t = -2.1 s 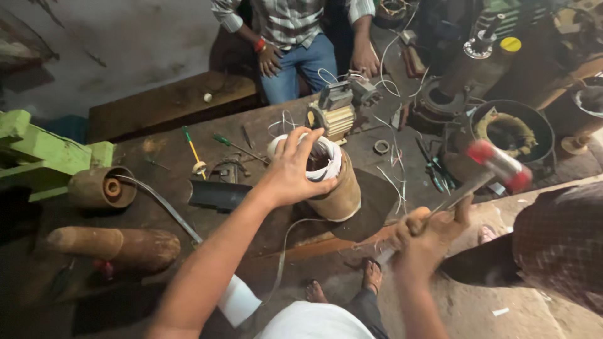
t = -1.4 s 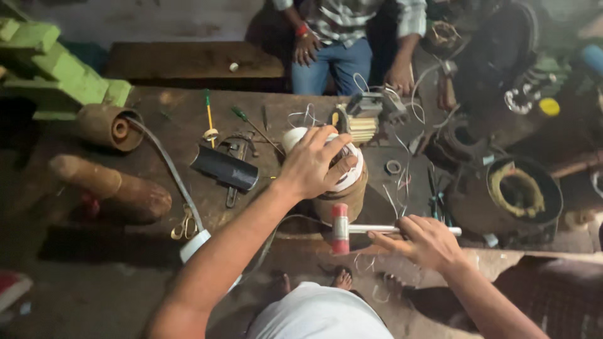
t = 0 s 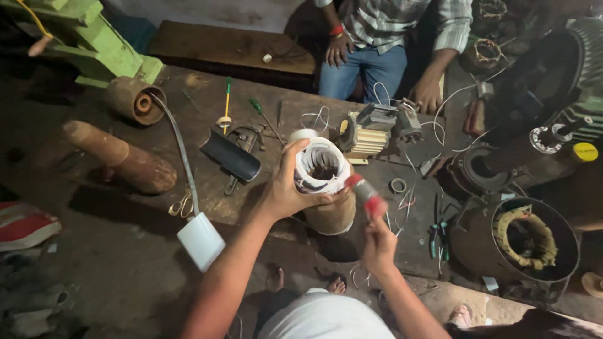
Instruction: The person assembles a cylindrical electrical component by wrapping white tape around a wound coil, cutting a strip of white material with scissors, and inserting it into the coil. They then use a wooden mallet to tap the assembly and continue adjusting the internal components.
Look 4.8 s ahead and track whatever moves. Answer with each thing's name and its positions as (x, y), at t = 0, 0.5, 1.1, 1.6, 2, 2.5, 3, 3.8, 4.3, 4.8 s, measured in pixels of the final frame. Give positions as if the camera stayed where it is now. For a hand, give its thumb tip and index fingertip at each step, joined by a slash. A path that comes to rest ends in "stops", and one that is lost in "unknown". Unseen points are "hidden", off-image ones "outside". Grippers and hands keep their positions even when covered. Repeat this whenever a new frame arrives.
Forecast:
cylindrical motor stator with white windings: (326, 186) (332, 187) (329, 188) (322, 177) (310, 172) (312, 177) (303, 163) (322, 178) (358, 186) (361, 182)
red-tipped mallet: (370, 205) (439, 229) (425, 183) (421, 200) (317, 227) (270, 227) (426, 232) (370, 146) (444, 202) (423, 203)
left hand: (334, 202)/(306, 140) (333, 196)/(306, 145) (331, 202)/(300, 147) (264, 146)/(302, 123) (291, 124)/(311, 153) (302, 117)/(321, 144) (316, 174)/(303, 157) (302, 159)/(311, 163) (370, 169)/(378, 165) (386, 183)/(385, 134)
right hand: (377, 236)/(375, 223) (383, 238)/(397, 217) (400, 208)/(402, 189) (414, 245)/(423, 215) (341, 260)/(306, 243) (306, 246)/(275, 217) (399, 259)/(410, 245) (361, 162)/(354, 158) (412, 212)/(400, 205) (424, 239)/(428, 213)

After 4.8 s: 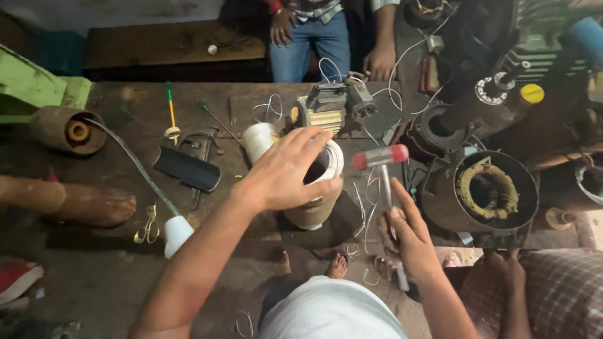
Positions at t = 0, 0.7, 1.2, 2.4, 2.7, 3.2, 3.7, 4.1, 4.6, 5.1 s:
cylindrical motor stator with white windings: (313, 188) (318, 181) (314, 191) (305, 205) (310, 214) (304, 217) (302, 221) (302, 220) (308, 226) (308, 219)
red-tipped mallet: (385, 184) (458, 143) (352, 185) (367, 173) (376, 150) (338, 190) (379, 105) (377, 84) (333, 200) (371, 130)
left hand: (336, 184)/(326, 132) (315, 190)/(312, 150) (311, 206)/(304, 164) (312, 236)/(306, 188) (333, 253)/(331, 202) (340, 262)/(347, 238) (335, 272)/(342, 253) (338, 279)/(346, 267) (343, 287)/(348, 273) (345, 287)/(348, 271)
right hand: (393, 220)/(392, 191) (425, 177)/(406, 179) (379, 210)/(374, 191) (388, 211)/(381, 187) (391, 185)/(380, 167) (385, 204)/(367, 185) (400, 171)/(387, 145) (399, 176)/(382, 159) (396, 221)/(370, 194) (426, 210)/(401, 185)

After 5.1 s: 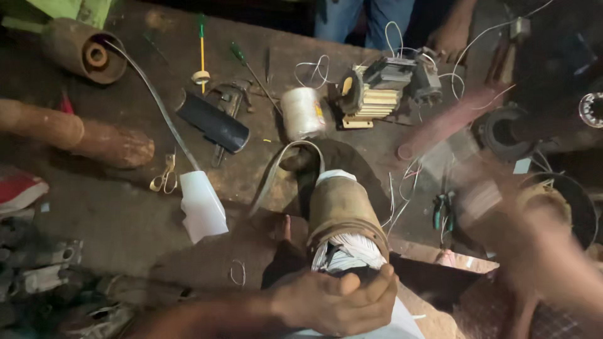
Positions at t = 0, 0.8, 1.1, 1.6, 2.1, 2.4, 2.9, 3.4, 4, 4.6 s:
cylindrical motor stator with white windings: (345, 226) (346, 234) (345, 236) (346, 229) (363, 201) (366, 193) (360, 187) (349, 186) (356, 178) (356, 184)
red-tipped mallet: (457, 155) (409, 200) (447, 175) (421, 220) (486, 163) (426, 184) (413, 170) stops
left hand: (372, 311)/(379, 296) (372, 311)/(384, 303) (376, 317)/(384, 300) (377, 302)/(388, 287) (399, 223)/(418, 175) (398, 203)/(418, 155) (391, 190)/(406, 154) (384, 176)/(399, 145) (325, 175)/(346, 174) (325, 179)/(335, 177)
right hand: (475, 246)/(451, 211) (453, 263)/(427, 217) (440, 277)/(403, 226) (449, 244)/(436, 202) (460, 198)/(487, 169) (418, 227)/(431, 198) (390, 208)/(421, 178) (355, 205)/(367, 185) (359, 213)/(359, 182) (371, 225)/(362, 190)

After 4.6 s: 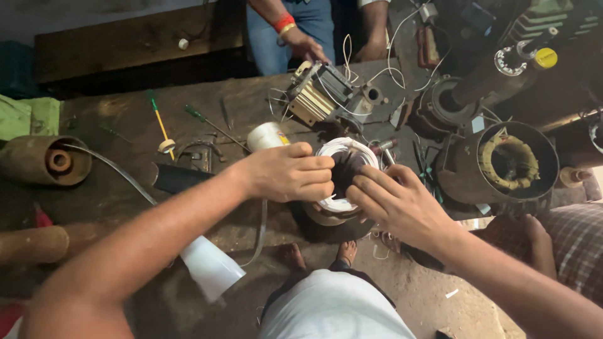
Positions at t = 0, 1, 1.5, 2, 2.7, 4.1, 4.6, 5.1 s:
cylindrical motor stator with white windings: (343, 184) (340, 179) (339, 180) (339, 164) stops
white insulation sheet: (212, 268) (212, 268) (216, 265) (221, 264) outside (210, 167) (200, 176) (200, 175)
brass-handled scissors: (167, 260) (167, 260) (167, 260) (167, 260) (167, 260) (273, 254) (260, 233) (260, 234)
left hand: (316, 192)/(324, 186) (316, 199)/(309, 166) (202, 250)/(167, 255) (208, 250)/(198, 249) outside (243, 203)/(234, 194) (245, 212)/(229, 199) (244, 213)/(230, 200)
right hand: (372, 214)/(352, 187) (362, 196)/(351, 159) (358, 188)/(341, 153) (392, 194)/(376, 144) (221, 242)/(212, 233) (292, 265)/(297, 281) (275, 242)/(281, 256) (275, 242)/(281, 258)

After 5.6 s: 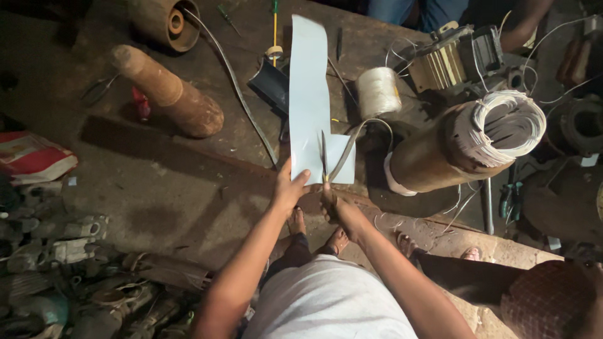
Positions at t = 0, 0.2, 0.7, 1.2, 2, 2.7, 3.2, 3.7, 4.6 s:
cylindrical motor stator with white windings: (468, 145) (468, 145) (468, 145) (468, 145) (468, 145) (468, 145) (468, 145) (468, 145) (440, 159)
white insulation sheet: (310, 104) (310, 108) (313, 126) (313, 141) (311, 165) (296, 171) (287, 177) (404, 213) (557, 201)
brass-handled scissors: (325, 173) (323, 173) (327, 159) (328, 152) (331, 136) (327, 117) (327, 113) (315, 119) (315, 119)
left hand: (308, 172)/(302, 156) (307, 175)/(304, 160) (311, 193)/(309, 178) (311, 213)/(309, 198) (304, 241)/(305, 226) (284, 250)/(285, 234) (269, 239)/(277, 224) (387, 167)/(398, 167) (421, 132)/(430, 118)
right hand: (328, 188)/(322, 205) (324, 188)/(320, 205) (326, 176)/(316, 186) (325, 166)/(318, 179) (325, 148)/(320, 163) (319, 121)/(320, 139) (310, 158)/(310, 136) (406, 221)/(420, 209) (467, 192)/(468, 168)

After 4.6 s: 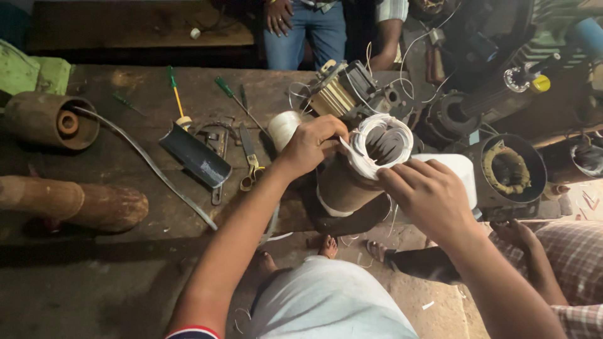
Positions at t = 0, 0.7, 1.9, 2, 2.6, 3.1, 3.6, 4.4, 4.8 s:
cylindrical motor stator with white windings: (366, 165) (369, 157) (396, 147) (398, 148) (404, 143) (408, 145) (404, 143) (406, 148) (402, 145)
white insulation sheet: (454, 174) (419, 105) (415, 78) (420, 88) (447, 67) (529, 97) (498, 151) (496, 150) (511, 157)
left hand: (342, 148)/(344, 136) (338, 140)/(349, 131) (398, 174)/(383, 126) (400, 174)/(384, 125) (403, 167)/(383, 119) (396, 172)/(389, 115) (401, 167)/(398, 151) (400, 170)/(397, 158) (401, 169)/(397, 158)
right hand: (392, 188)/(385, 169) (399, 187)/(386, 172) (428, 167)/(419, 159) (427, 165)/(418, 158) (431, 162)/(418, 155) (415, 156)/(406, 142) (414, 158)/(412, 141) (422, 169)/(412, 156) (422, 163)/(415, 155)

